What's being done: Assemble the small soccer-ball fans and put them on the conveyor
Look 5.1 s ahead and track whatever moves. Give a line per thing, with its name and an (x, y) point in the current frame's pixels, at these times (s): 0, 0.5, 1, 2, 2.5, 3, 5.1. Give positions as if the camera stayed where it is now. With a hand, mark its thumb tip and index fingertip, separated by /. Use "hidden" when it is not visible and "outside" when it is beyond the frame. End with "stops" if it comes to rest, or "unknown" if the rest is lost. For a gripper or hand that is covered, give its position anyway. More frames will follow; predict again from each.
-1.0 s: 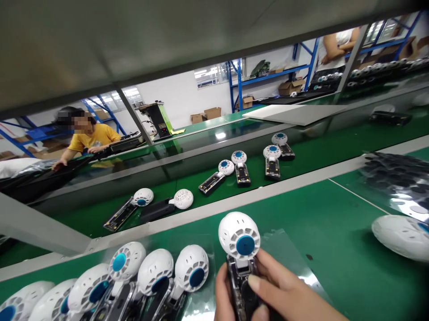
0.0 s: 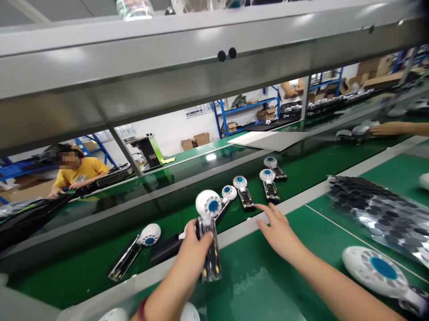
white soccer-ball fan with black handle: (210, 232) (207, 180) (217, 194) stops
white soccer-ball fan with black handle: (226, 199) (226, 199) (237, 206) (218, 276) (236, 279) (238, 277) (205, 206)
white soccer-ball fan with black handle: (243, 192) (243, 192) (264, 209) (280, 224) stops
white soccer-ball fan with black handle: (269, 185) (275, 178) (275, 200) (302, 198) stops
left hand: (209, 229)/(203, 220) (221, 191)/(217, 186) (242, 203)/(244, 208) (240, 274)/(237, 271) (261, 290)/(241, 269) (274, 310)/(240, 271) (207, 208)/(202, 206)
right hand: (260, 219)/(257, 207) (266, 196)/(272, 192) (274, 219)/(286, 217) outside unknown

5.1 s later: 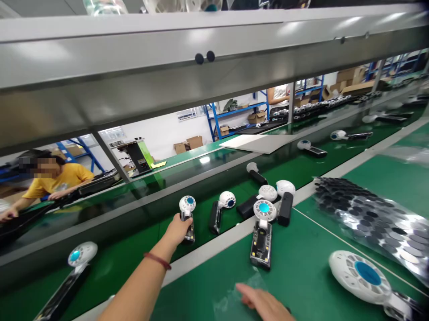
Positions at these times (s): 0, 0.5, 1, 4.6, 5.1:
white soccer-ball fan with black handle: (257, 201) (269, 194) (225, 205) (163, 230) (163, 230)
white soccer-ball fan with black handle: (221, 210) (221, 210) (221, 210) (231, 221) (230, 267)
left hand: (194, 216)/(190, 214) (268, 202)/(263, 197) (228, 212)/(238, 217) unknown

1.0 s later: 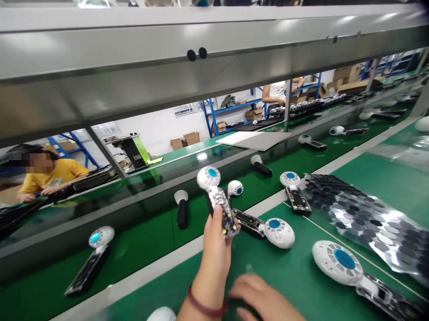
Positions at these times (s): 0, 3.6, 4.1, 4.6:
white soccer-ball fan with black handle: (217, 200) (157, 224) stops
white soccer-ball fan with black handle: (233, 192) (216, 218) (212, 266) (205, 288)

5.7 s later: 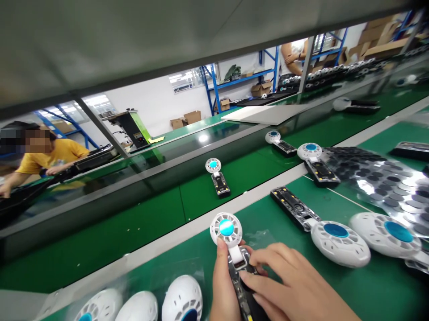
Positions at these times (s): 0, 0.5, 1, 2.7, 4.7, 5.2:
white soccer-ball fan with black handle: (314, 226) (314, 226) (314, 226) (314, 226) (314, 226) (323, 227)
white soccer-ball fan with black handle: (217, 177) (217, 177) (217, 177) (256, 257) (239, 204) (192, 174)
white soccer-ball fan with black handle: (235, 260) (244, 262) (260, 184) (395, 90) stops
left hand: (222, 231)/(243, 229) (229, 241)/(245, 238) (223, 237)/(226, 229) (255, 250)/(246, 233) (236, 202)/(226, 193) (309, 206)/(315, 205)
right hand: (260, 288)/(246, 288) (262, 282)/(248, 242) (259, 181)/(255, 171) outside unknown

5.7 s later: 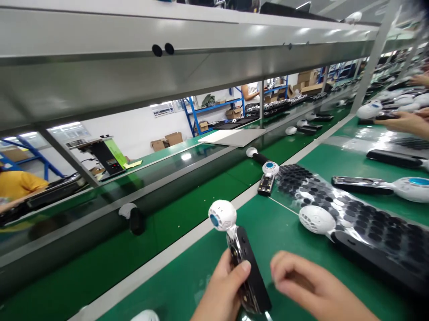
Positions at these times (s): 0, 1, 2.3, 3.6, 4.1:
white soccer-ball fan with black handle: (238, 250) (223, 262) (202, 250) (160, 224) (160, 224)
white soccer-ball fan with black handle: (349, 243) (349, 243) (349, 243) (221, 308) (221, 299)
left hand: (248, 252)/(248, 251) (242, 287)/(220, 258) (206, 244)/(204, 242) (207, 274)/(229, 285) (207, 275)/(224, 280)
right hand: (271, 270)/(274, 279) (235, 268)/(228, 278) unknown

